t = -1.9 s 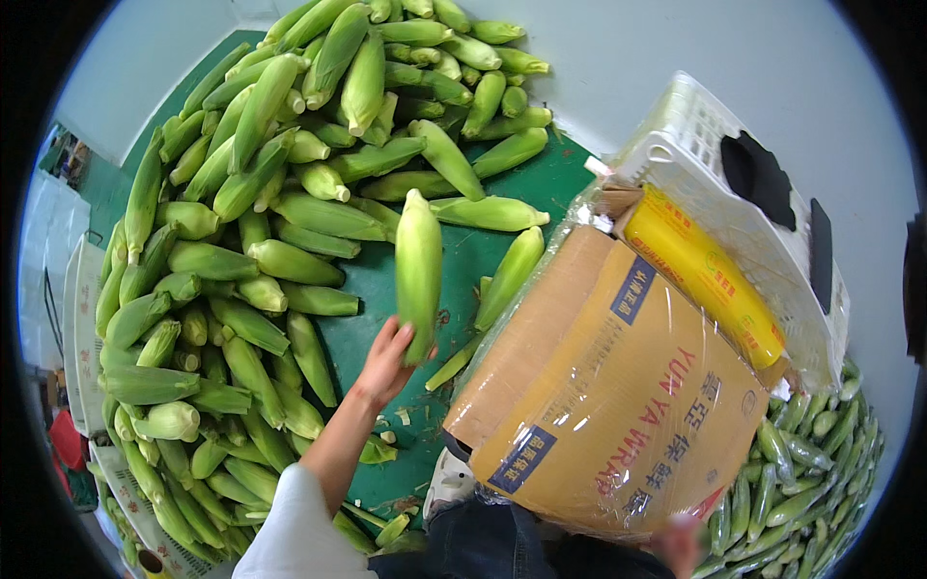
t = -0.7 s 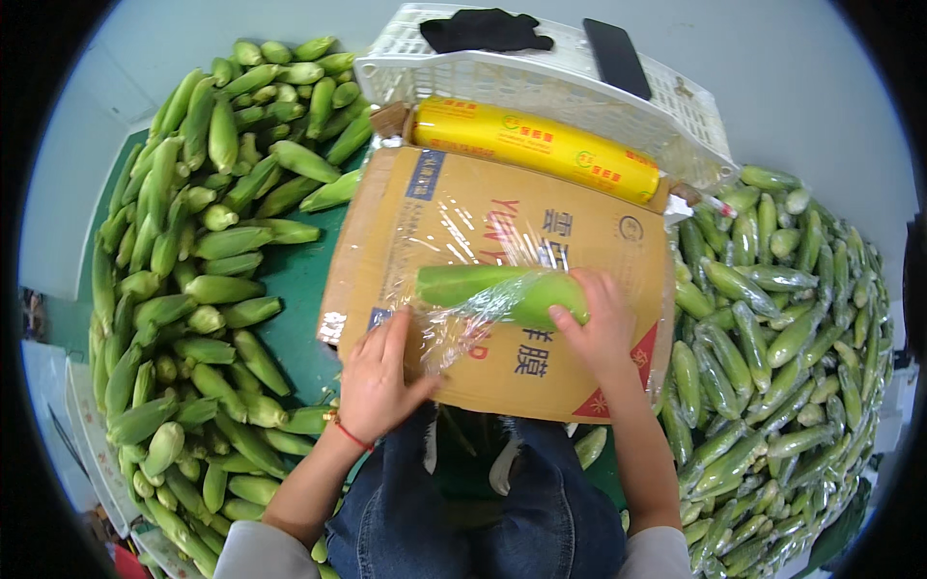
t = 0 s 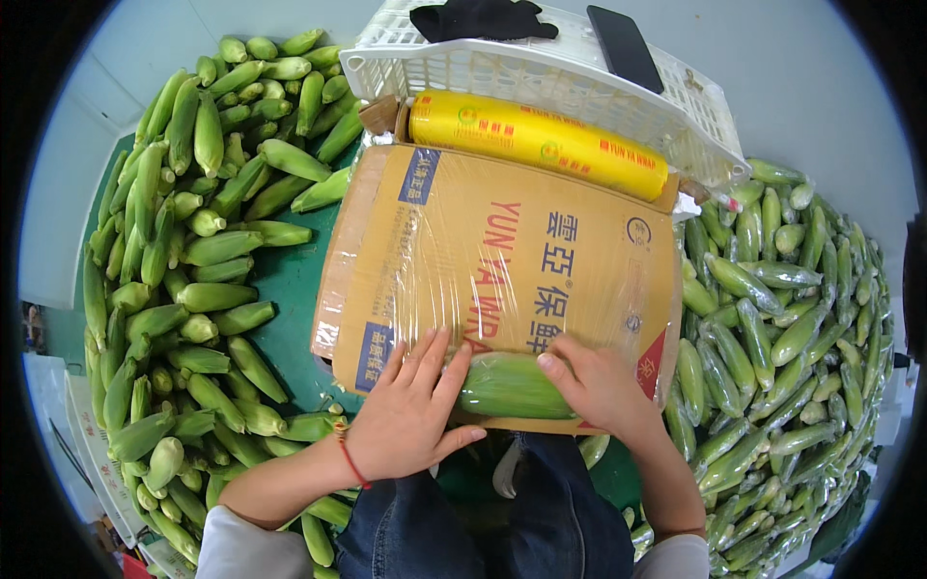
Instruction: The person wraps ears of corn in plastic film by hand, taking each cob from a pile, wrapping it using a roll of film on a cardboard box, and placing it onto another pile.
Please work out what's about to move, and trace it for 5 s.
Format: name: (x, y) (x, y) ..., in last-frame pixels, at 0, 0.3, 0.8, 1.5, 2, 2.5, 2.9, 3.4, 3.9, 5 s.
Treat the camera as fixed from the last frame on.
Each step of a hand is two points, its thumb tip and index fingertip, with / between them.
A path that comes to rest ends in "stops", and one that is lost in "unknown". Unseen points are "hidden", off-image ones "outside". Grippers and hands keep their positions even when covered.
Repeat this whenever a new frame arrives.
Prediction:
ear of corn in green husk: (514, 385) (521, 269) (471, 464) (467, 330) (575, 400) (704, 455) hidden hidden hidden hidden
left hand: (475, 415)/(470, 349) (501, 201)/(504, 163) (491, 222)/(497, 198) (385, 256)/(389, 242) (433, 407)/(457, 365) (488, 388)/(515, 333) (427, 235)/(424, 199) (466, 236)/(456, 200) (367, 336)/(361, 334) (326, 225)/(314, 230)
right hand: (537, 369)/(555, 357) (523, 317)/(520, 253) (522, 499)/(487, 427) (536, 404)/(537, 340) (686, 367)/(679, 287) (740, 471)/(726, 448) (564, 353)/(602, 286) (574, 298)/(603, 243) (647, 351)/(647, 344) (627, 418)/(626, 424)

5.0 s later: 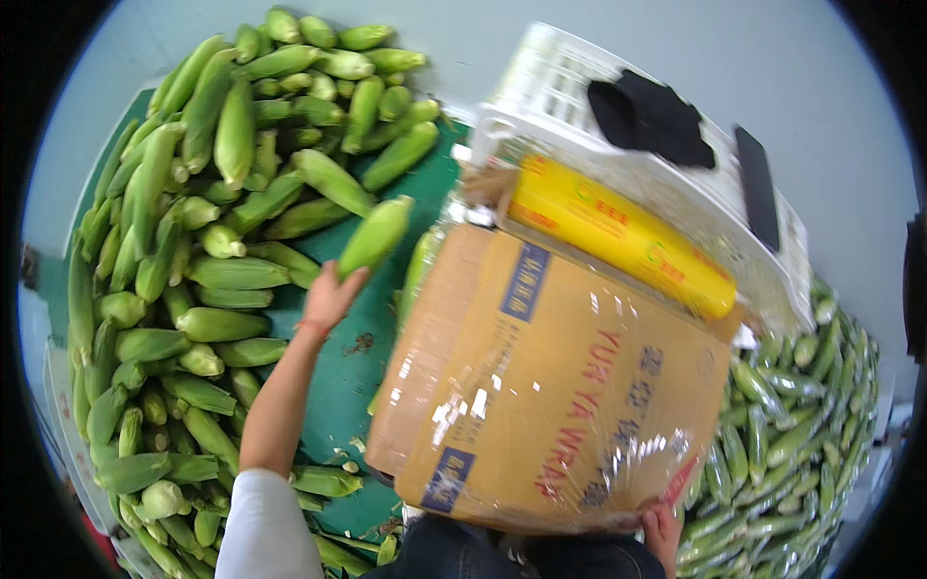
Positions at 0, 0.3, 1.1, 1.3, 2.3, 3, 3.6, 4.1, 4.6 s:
ear of corn in green husk: (372, 240) (533, 449) (583, 432) (594, 437) (518, 564) (634, 518) (731, 502) hidden hidden
left hand: (363, 273)/(345, 271) (434, 485)/(414, 414) (446, 386)/(454, 387) (570, 372)/(566, 361) (573, 334)/(581, 292) (469, 388)/(488, 370) (622, 547)/(655, 471) (489, 445)/(506, 396) (549, 283)/(543, 283)
right hand: (646, 514)/(642, 517) (641, 497)/(631, 500) (612, 428)/(638, 398) (619, 428)/(642, 398) (560, 567)/(544, 522) (614, 546)/(610, 489) (667, 511)/(659, 471) (769, 527)/(773, 505) (637, 405)/(659, 374)

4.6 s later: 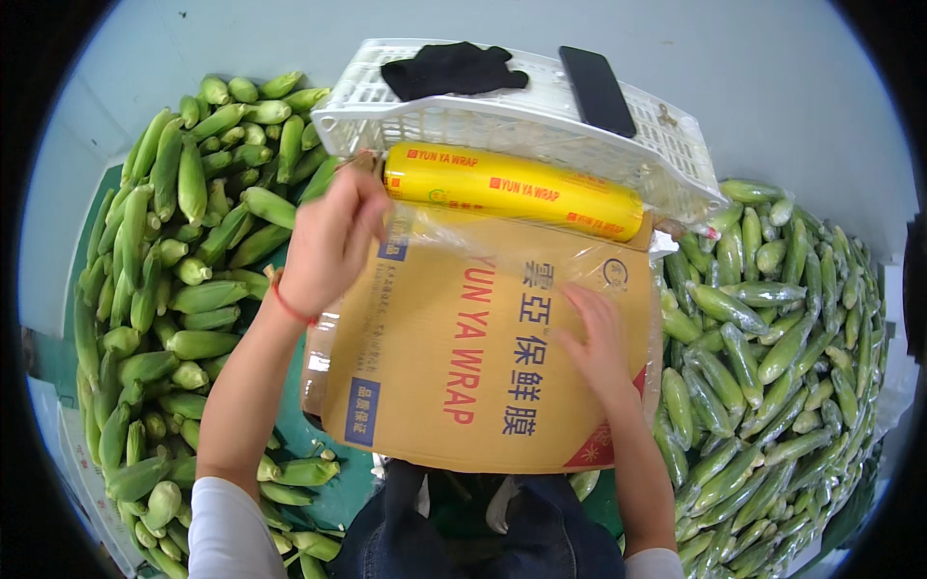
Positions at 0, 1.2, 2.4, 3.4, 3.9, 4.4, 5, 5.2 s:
ear of corn in green husk: hidden (305, 288) (478, 346) (488, 322) (483, 409) (487, 341) (497, 315) (452, 402)
left hand: (386, 212)/(380, 212) (287, 305)/(309, 301) (307, 282)/(313, 293) (438, 295)/(431, 292) (432, 403)/(428, 384) (473, 322)/(462, 312) (482, 271)/(499, 229) (475, 281)/(491, 231)
right hand: (561, 334)/(576, 299) (611, 446)/(609, 435) (517, 366)/(541, 325) (522, 334)/(545, 304) (512, 402)/(539, 382) (509, 376)/(512, 317) (498, 346)/(505, 291) (486, 432)/(485, 378)

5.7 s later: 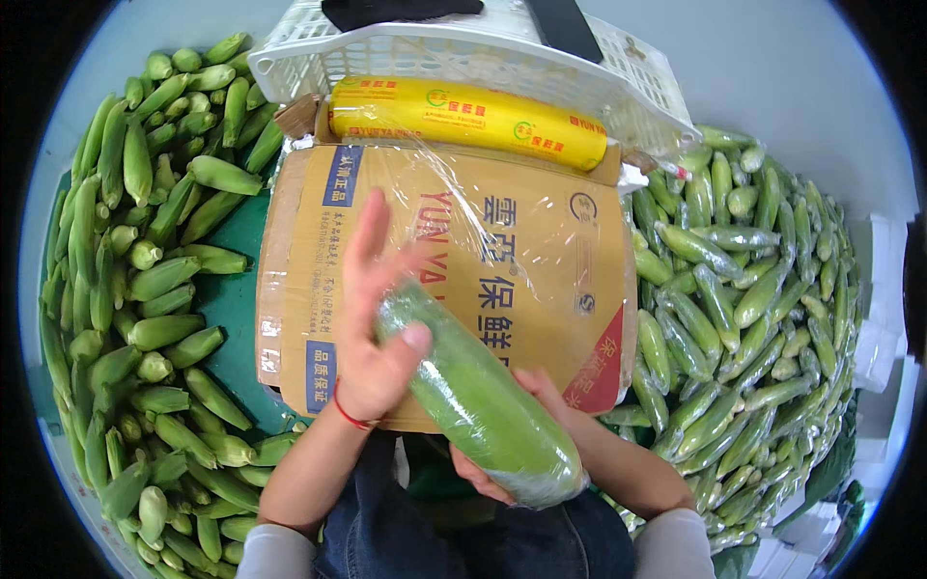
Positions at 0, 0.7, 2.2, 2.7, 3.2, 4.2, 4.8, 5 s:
ear of corn in green husk: (478, 394) (463, 360) hidden hidden hidden hidden hidden hidden
yellow roll of plastic film: (468, 120) (468, 120) (468, 120) (468, 120) (468, 120) (468, 120) (462, 139) (421, 216)
printed cardboard box: (449, 282) (449, 282) (449, 282) (449, 282) (449, 282) (449, 282) (441, 295) (411, 367)
white plastic basket: (475, 61) (475, 61) (475, 61) (475, 61) (475, 61) (475, 61) (489, 66) (431, 129)
black glove: (398, 9) (398, 9) (398, 9) (398, 9) (398, 9) (398, 9) (327, 69) (290, 111)
black smartphone: (563, 26) (563, 26) (563, 26) (563, 26) (563, 26) (563, 26) (567, 41) (525, 109)
left hand: (443, 337)/(433, 257) (346, 347)/(391, 381) (342, 215)/(337, 211) (366, 507)/(365, 500) (382, 468)/(383, 466) (293, 486)/(293, 467) (272, 328)/(276, 308) (256, 419)/(254, 392)
right hand: (510, 366)/(414, 430) (538, 301)/(560, 249) (618, 263)/(614, 262) (545, 458)/(545, 453) (504, 522)/(506, 516) (538, 494)/(545, 475) (626, 353)/(614, 343) (600, 430)/(592, 416)

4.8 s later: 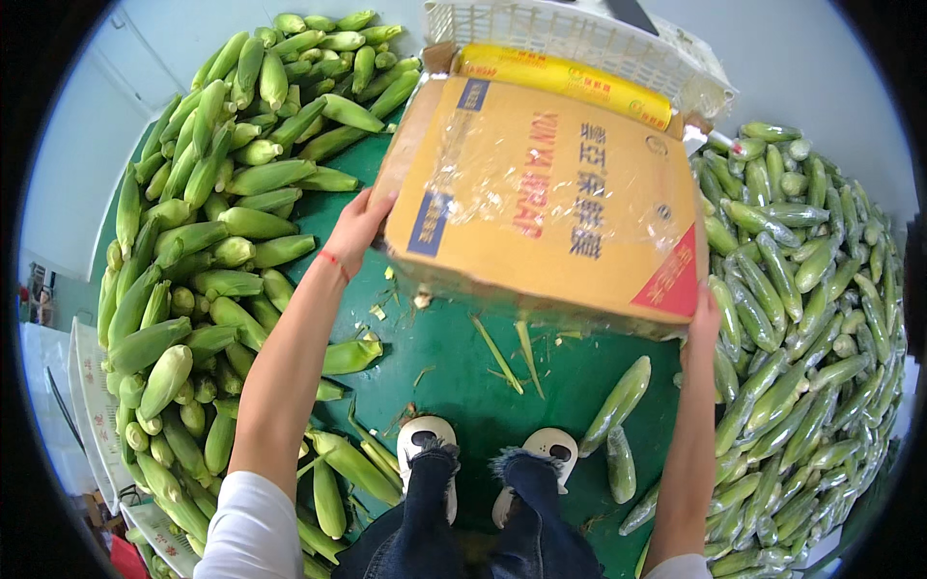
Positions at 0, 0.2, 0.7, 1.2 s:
yellow roll of plastic film: (565, 84) (538, 115) (519, 170) (519, 170)
printed cardboard box: (543, 203) (511, 254) (497, 332) (474, 353)
white plastic basket: (582, 38) (550, 55) (532, 91) (532, 91)
black glove: outside (478, 4) (441, 43) (441, 43)
black smartphone: (632, 13) (609, 23) (604, 55) (604, 55)
left hand: (392, 192)/(394, 190) (343, 276)/(347, 261) (302, 377)/(283, 342) (369, 475)/(360, 470)
right hand: (703, 283)/(691, 283) (681, 357)/(672, 350) (652, 424)/(677, 393) (622, 457)/(622, 457)

